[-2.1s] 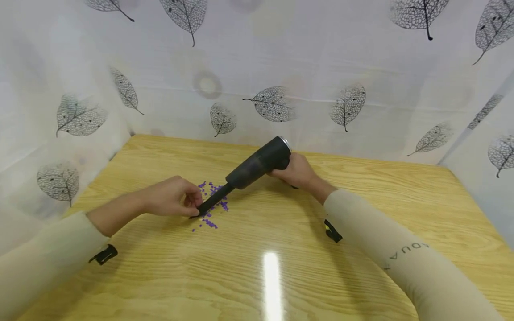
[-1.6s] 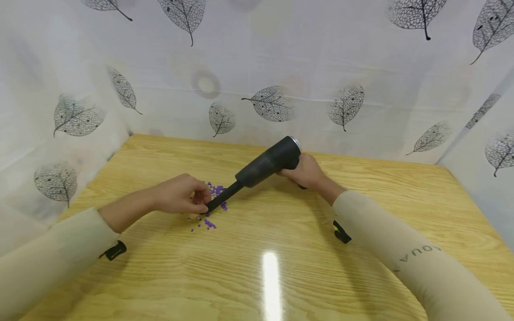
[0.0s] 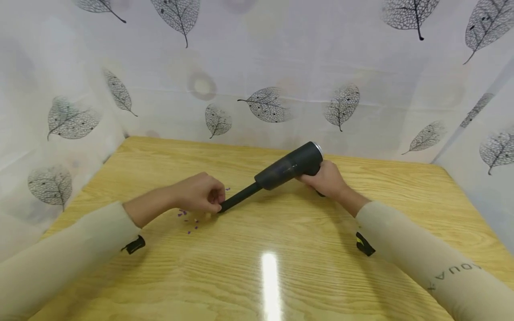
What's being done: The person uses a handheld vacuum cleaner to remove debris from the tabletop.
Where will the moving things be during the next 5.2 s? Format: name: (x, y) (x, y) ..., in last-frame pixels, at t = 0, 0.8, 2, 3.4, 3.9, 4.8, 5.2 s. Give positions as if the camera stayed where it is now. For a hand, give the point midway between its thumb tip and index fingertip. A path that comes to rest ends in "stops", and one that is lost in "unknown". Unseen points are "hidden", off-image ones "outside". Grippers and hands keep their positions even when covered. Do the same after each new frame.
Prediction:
black handheld vacuum cleaner: (286, 169) (290, 166) (294, 158) (287, 158) (284, 158) (275, 154) (270, 154)
left hand: (220, 207) (226, 201) (231, 180) (221, 184) (219, 186) (212, 179) (207, 178)
right hand: (303, 179) (308, 178) (311, 168) (305, 168) (302, 168) (293, 165) (287, 164)

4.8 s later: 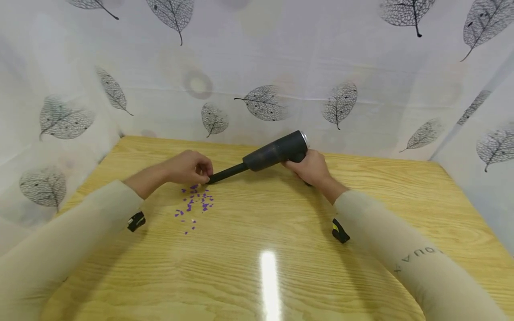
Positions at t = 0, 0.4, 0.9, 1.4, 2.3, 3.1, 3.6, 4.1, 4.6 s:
black handheld vacuum cleaner: (272, 153) (267, 153) (259, 152) (250, 154) (277, 156) (273, 158) (264, 157) (256, 158) (261, 157)
left hand: (209, 179) (204, 177) (195, 179) (187, 183) (215, 187) (210, 189) (199, 190) (189, 193) (199, 194)
right hand: (291, 164) (285, 163) (277, 162) (269, 163) (294, 167) (291, 167) (282, 166) stops

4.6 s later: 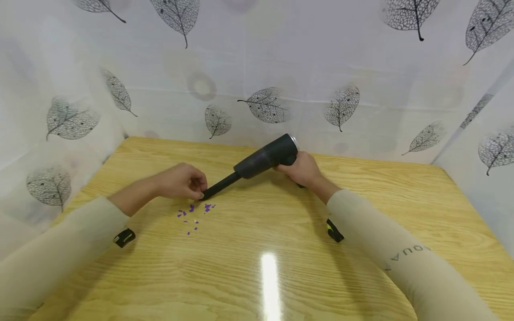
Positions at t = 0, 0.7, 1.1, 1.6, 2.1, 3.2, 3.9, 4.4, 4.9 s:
black handheld vacuum cleaner: (263, 159) (286, 162) (282, 163) (271, 163) (258, 163) (243, 166) (267, 165) (264, 169) (258, 172)
left hand: (202, 195) (219, 197) (216, 199) (209, 201) (198, 200) (184, 212) (209, 207) (206, 213) (197, 222)
right hand: (281, 168) (303, 173) (298, 174) (288, 173) (276, 172) (262, 173) (284, 176) (282, 178) (277, 179)

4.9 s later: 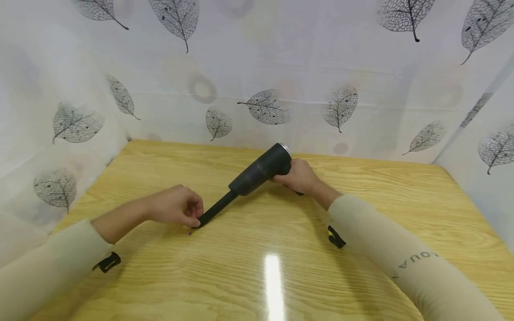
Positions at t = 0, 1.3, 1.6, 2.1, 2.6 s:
black handheld vacuum cleaner: (258, 173) (300, 161) (307, 157) (311, 159) (314, 164)
left hand: (197, 222) (238, 158) (246, 151) stops
right hand: (277, 180) (316, 182) (324, 179) (331, 180) (335, 185)

